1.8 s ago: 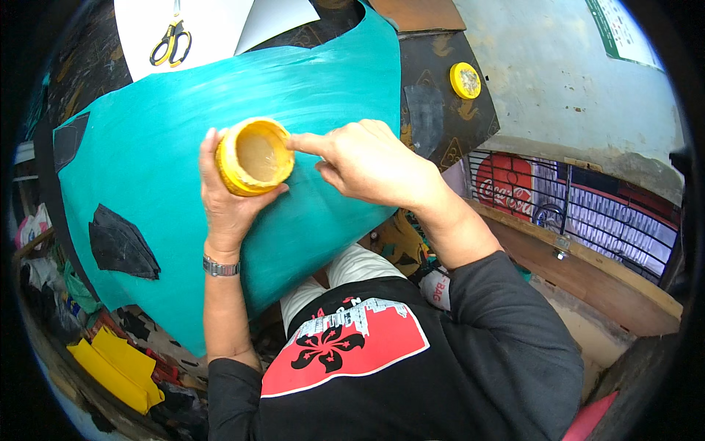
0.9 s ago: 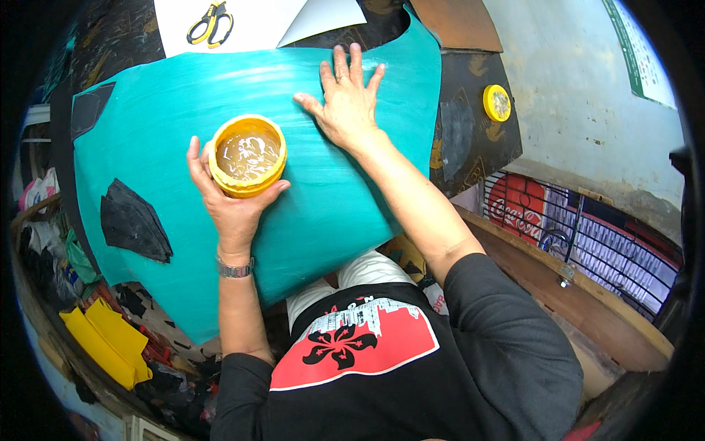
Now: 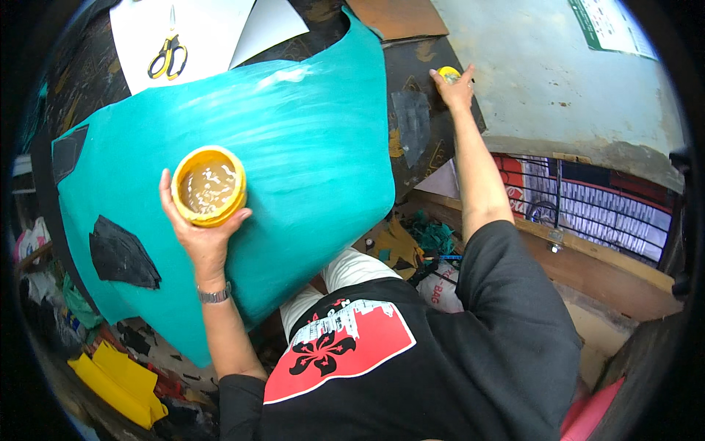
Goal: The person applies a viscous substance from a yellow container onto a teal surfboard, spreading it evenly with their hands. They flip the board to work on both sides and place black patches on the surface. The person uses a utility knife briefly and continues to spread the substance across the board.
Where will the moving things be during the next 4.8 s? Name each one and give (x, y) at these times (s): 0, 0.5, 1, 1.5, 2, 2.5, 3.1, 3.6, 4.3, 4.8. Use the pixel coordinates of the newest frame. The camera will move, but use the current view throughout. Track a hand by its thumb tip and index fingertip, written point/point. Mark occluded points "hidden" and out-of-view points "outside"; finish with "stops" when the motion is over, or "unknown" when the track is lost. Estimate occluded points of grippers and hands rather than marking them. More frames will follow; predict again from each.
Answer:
yellow glue jar: (209, 186) (253, 162) (222, 176) (191, 167) (93, 88) (91, 73) stops
yellow jar lid: (448, 76) (282, 141) (220, 162) (177, 170) (80, 80) (80, 70) stops
single black patch: (411, 125) (411, 125) (411, 125) (411, 125) (411, 125) (411, 125) (411, 125) (412, 116) (378, 148) (312, 138)
left hand: (252, 207)/(170, 170) (298, 187)/(236, 134) (268, 183)/(201, 140) (237, 167)/(174, 137) (117, 80)/(72, 100) (107, 71)/(64, 96) (322, 204)/(325, 193) (271, 193)/(267, 176) (365, 142)/(369, 135) (313, 137)/(311, 121)
right hand: (428, 72)/(472, 65) (281, 177)/(275, 85) (228, 188)/(202, 105) (189, 203)/(163, 113) (233, 118)/(258, 24) (364, 174)/(379, 127) (420, 149)/(441, 114) (407, 161)/(410, 126) (408, 205)/(432, 156) (388, 180)/(414, 135)

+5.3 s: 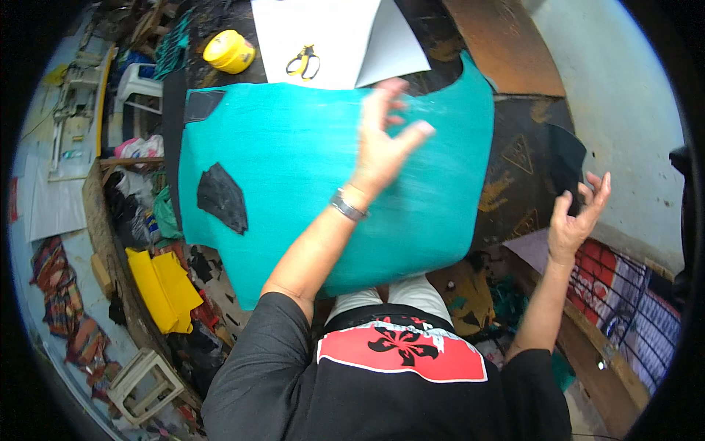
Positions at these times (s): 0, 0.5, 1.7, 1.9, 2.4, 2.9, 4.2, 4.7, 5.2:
yellow glue jar: (233, 54) (229, 54) (329, 228) (351, 241) (452, 232) (444, 242) (389, 210) (382, 225) (379, 228)
yellow jar lid: (221, 47) (217, 47) (340, 238) (363, 257) (508, 207) (596, 146) (548, 147) stops
single black patch: (563, 163) (529, 181) stops
left hand: (417, 131)/(390, 90) (243, 50)/(195, 64) (366, 256)/(307, 167) (377, 272)/(343, 181) (449, 270)/(426, 171) (445, 279)/(413, 187) (409, 236)/(348, 177) (401, 248)/(339, 195) (398, 251)/(332, 200)
right hand: (565, 197)/(597, 170) (540, 200)/(562, 176) (332, 253)/(344, 181) (348, 270)/(375, 195) (525, 204)/(520, 152) (592, 138)/(601, 121) (505, 204)/(492, 191) (473, 201)/(467, 180) (475, 192)/(472, 166)

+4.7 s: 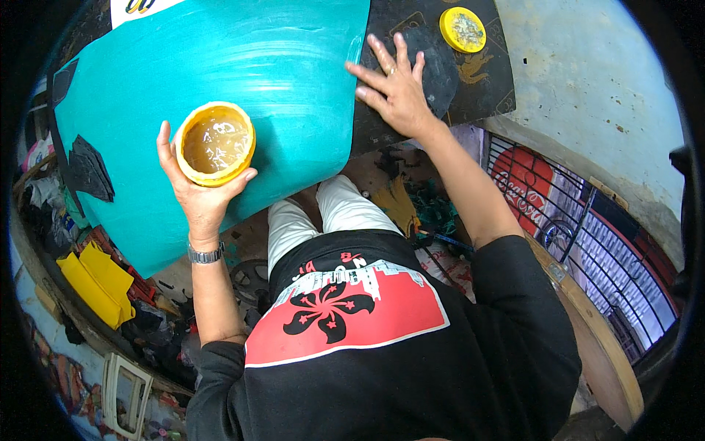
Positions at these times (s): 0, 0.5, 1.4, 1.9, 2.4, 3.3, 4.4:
yellow glue jar: (215, 144) (212, 150) (208, 163) (207, 162) (213, 157) (205, 155) (448, 129)
yellow jar lid: (463, 30) (463, 30) (463, 30) (463, 30) (463, 30) (458, 28) (486, 15)
left hand: (255, 168)/(166, 123) (253, 172)/(160, 133) (247, 182)/(158, 148) (246, 183)/(158, 146) (253, 180)/(166, 140) (245, 175)/(152, 137) (447, 159)/(462, 88)
right hand: (357, 95)/(348, 71) (358, 84)/(352, 53) (309, 57)/(321, 27) (398, 56)/(361, 41) (378, 120)/(347, 113) (441, 19)/outside (486, 4)/outside

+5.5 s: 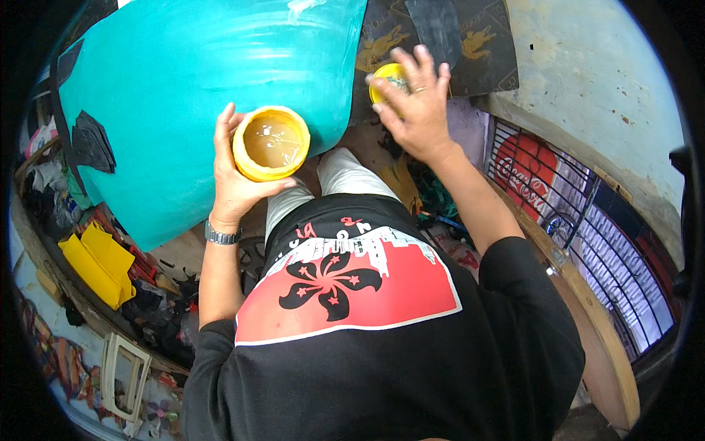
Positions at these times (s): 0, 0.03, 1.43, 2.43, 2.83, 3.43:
yellow glue jar: (271, 143) (273, 144) (279, 111) (307, 122) (221, 98) hidden
yellow jar lid: (390, 85) (390, 83) (376, 99) (318, 122) (194, 107) hidden
left hand: (293, 178)/(224, 103) (297, 182)/(232, 103) (308, 145)/(236, 76) (334, 143)/(304, 74) (259, 123)/(203, 61) unknown
right hand: (375, 109)/(378, 72) (372, 116)/(367, 85) (374, 109)/(371, 61) (273, 78)/(285, 13) (168, 49)/outside (311, 94)/(375, 68)

